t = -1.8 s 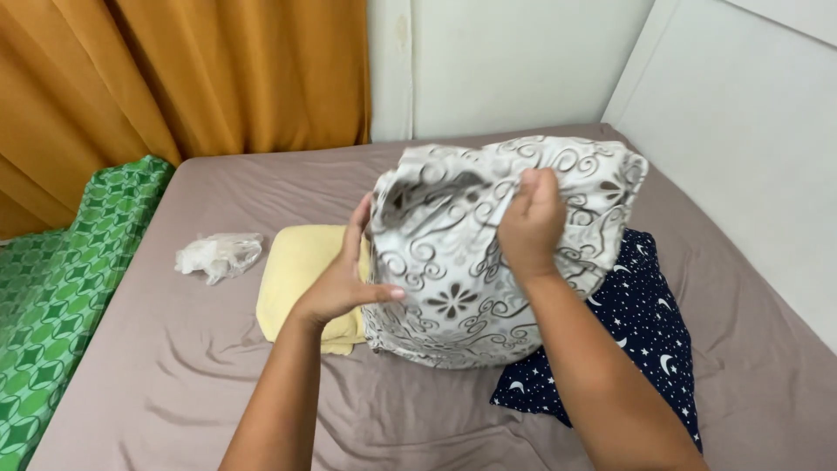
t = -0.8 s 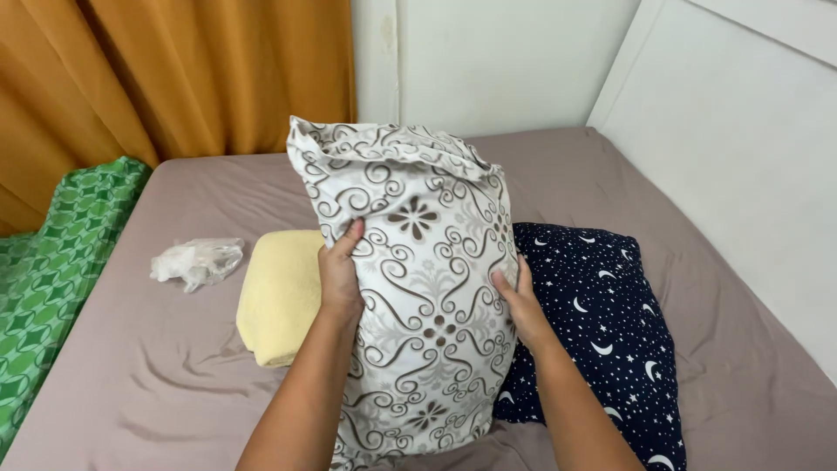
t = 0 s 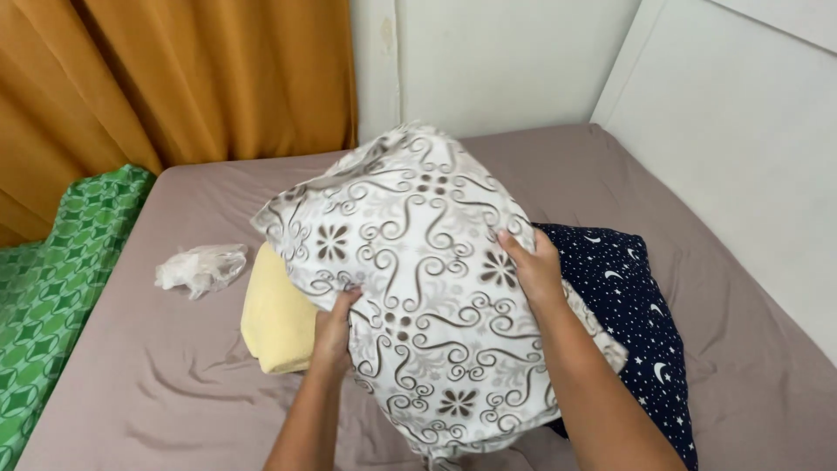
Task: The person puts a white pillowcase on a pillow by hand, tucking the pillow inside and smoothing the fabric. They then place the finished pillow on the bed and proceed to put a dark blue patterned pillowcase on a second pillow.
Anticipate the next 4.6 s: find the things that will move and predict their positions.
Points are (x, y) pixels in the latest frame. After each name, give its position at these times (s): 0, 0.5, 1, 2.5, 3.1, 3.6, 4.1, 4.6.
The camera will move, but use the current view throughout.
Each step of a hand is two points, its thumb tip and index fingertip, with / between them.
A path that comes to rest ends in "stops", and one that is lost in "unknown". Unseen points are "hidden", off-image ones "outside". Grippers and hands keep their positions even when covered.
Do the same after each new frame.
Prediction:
pillow in white scroll-patterned case: (432, 290) (429, 312) (435, 275) (671, 249) (710, 193) (706, 201) (695, 209) (707, 214)
left hand: (361, 295)/(360, 284) (357, 295)/(373, 280) (367, 283)/(386, 264) (616, 213)/(599, 208) (675, 148)/(663, 144) (697, 232)/(675, 203) (697, 246)/(667, 212) (690, 254)/(673, 237)
right hand: (502, 232)/(505, 225) (523, 308)/(551, 306) (530, 329)/(519, 325) (752, 320)/(741, 306) (744, 278)/(730, 270) unknown

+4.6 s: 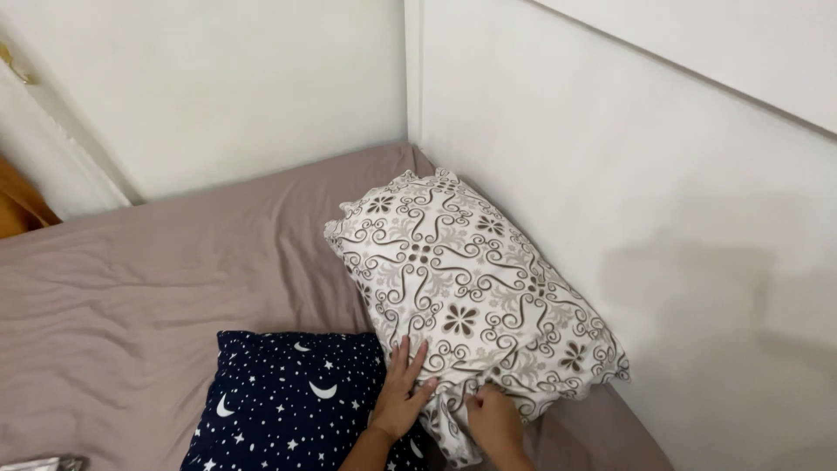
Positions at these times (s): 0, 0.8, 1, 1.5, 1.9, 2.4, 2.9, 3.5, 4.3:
pillow in white scroll-patterned case: (468, 296) (459, 305) (460, 304) (454, 314) (468, 310) (462, 257) (443, 271) (450, 270) (457, 263)
left hand: (435, 377)/(423, 341) (441, 423)/(429, 349) (438, 427)/(430, 350) (428, 360)/(368, 339) (434, 330)/(422, 306) (431, 269)/(433, 243) (418, 302)/(396, 283) (417, 335)/(365, 321) (456, 362)/(413, 328)
right hand: (465, 394)/(477, 404) (485, 402)/(501, 381) (471, 372)/(505, 307) (460, 383)/(494, 316) (466, 376)/(508, 316) (459, 313)/(503, 269) (439, 312)/(454, 278) (453, 365)/(500, 317) (494, 341)/(524, 294)

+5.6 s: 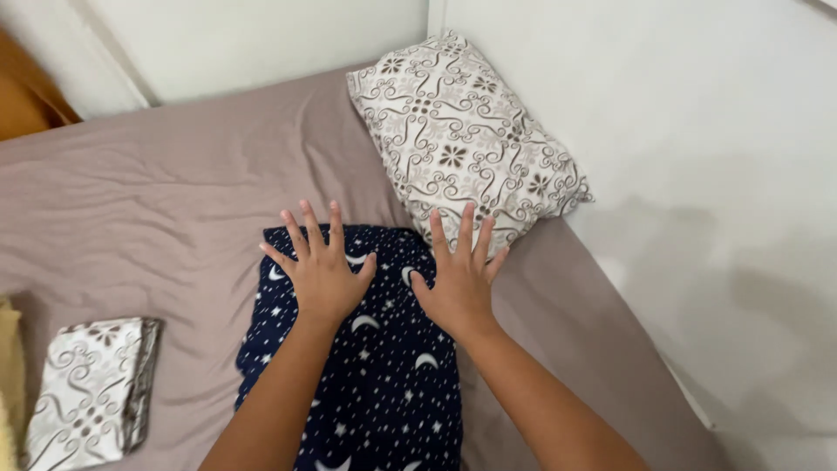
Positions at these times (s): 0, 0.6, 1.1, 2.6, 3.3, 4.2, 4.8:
navy moon-and-star pillow: (360, 356) (360, 356) (355, 376) (116, 381) (48, 428) (165, 447) (191, 425)
left hand: (374, 258)/(335, 201) (308, 338)/(256, 278) (309, 358)/(239, 306) outside outside outside (34, 375)/(45, 392)
right hand: (413, 277)/(434, 213) (346, 360)/(376, 292) (331, 369)/(374, 299) (85, 417)/(93, 388) (58, 420)/(55, 407) outside (52, 386)/(70, 327)

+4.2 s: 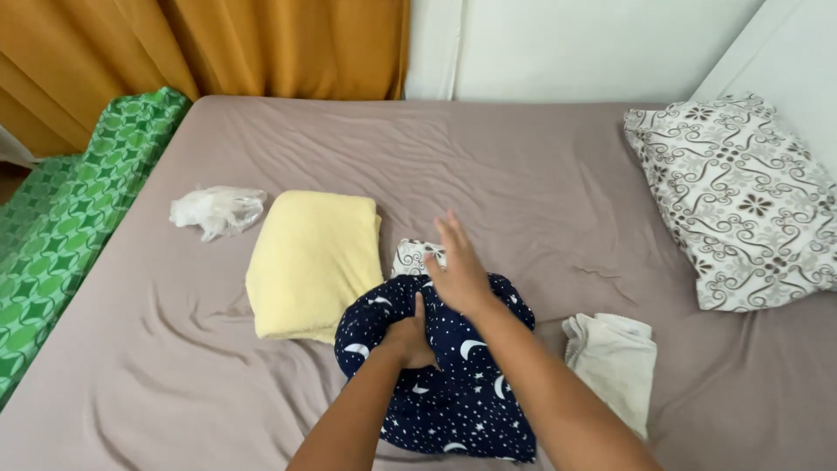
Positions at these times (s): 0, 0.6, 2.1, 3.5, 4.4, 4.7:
navy moon-and-star pillow: (445, 364) (439, 344) (448, 342) (445, 357) (439, 388) (425, 420)
white scroll-patterned pillowcase: (416, 258) (416, 258) (416, 258) (451, 261) (526, 240) (517, 249)
left hand: (436, 370)/(412, 291) (414, 272)/(407, 286) (437, 274)/(408, 235) (435, 278)/(418, 257) (405, 384)/(420, 343) (431, 333)/(437, 305)
right hand: (431, 256)/(437, 219) (434, 284)/(452, 247) (447, 272)/(489, 240) (481, 275)/(486, 272) (589, 227)/(590, 225) (569, 257)/(599, 248)

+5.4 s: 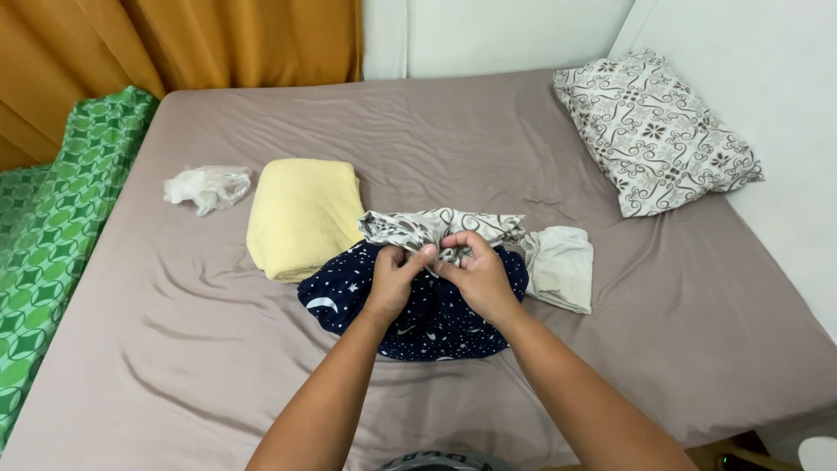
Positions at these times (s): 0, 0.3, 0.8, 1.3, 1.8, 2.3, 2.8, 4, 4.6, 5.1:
white scroll-patterned pillowcase: (438, 232) (437, 230) (430, 222) (422, 215) (418, 221) (426, 223) (415, 234) (409, 234) (430, 244) (430, 226)
left hand: (427, 250)/(433, 246) (427, 240)/(431, 246) (396, 214)/(413, 236) (392, 218)/(396, 245) (368, 232)/(371, 213) (366, 234)/(375, 223) (369, 228)/(372, 222) (378, 233)/(380, 230) (419, 248)/(419, 252) (380, 232)/(403, 238)
right hand: (437, 263)/(441, 244) (437, 265)/(441, 244) (433, 248)/(441, 237) (479, 188)/(482, 190) (439, 251)/(443, 203) (465, 211)/(461, 194) (442, 239)/(435, 221) (447, 209)/(448, 201) (443, 210)/(444, 178) (433, 223)/(444, 218)

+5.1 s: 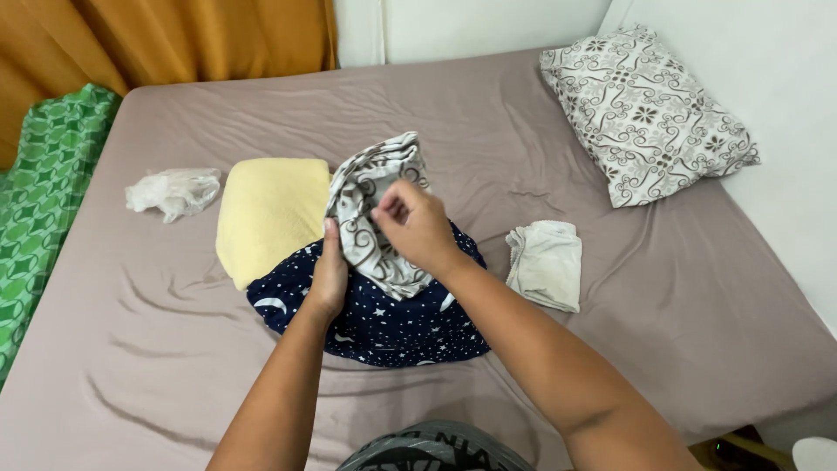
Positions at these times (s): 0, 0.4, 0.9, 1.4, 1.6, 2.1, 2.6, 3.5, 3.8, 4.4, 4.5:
navy moon-and-star pillow: (377, 304) (377, 304) (377, 304) (377, 304) (377, 304) (375, 307) (389, 283) (369, 267) (361, 273) (368, 290) (368, 290)
white scroll-patterned pillowcase: (379, 212) (402, 220) (385, 222) (395, 220) (391, 219) (427, 223) (441, 201) (399, 176) (387, 200) (396, 218) (413, 215)
left hand: (327, 221)/(358, 225) (348, 224)/(373, 239) (327, 213)/(355, 235) (305, 217)/(331, 222) (327, 211)/(339, 206) (366, 211)/(371, 213) (335, 241)/(325, 215) (335, 263)/(340, 229) (356, 278)/(338, 241) (375, 251)/(365, 239) (366, 257)/(368, 250)
right hand: (374, 209)/(386, 203) (365, 236)/(386, 233) (414, 214)/(424, 218) (445, 206)/(446, 213) (410, 217)/(418, 195) (368, 299)/(377, 209) (394, 212)/(396, 175) (401, 223)/(409, 176) (400, 197)/(400, 194) (415, 184)/(415, 183) (436, 160)/(435, 163)

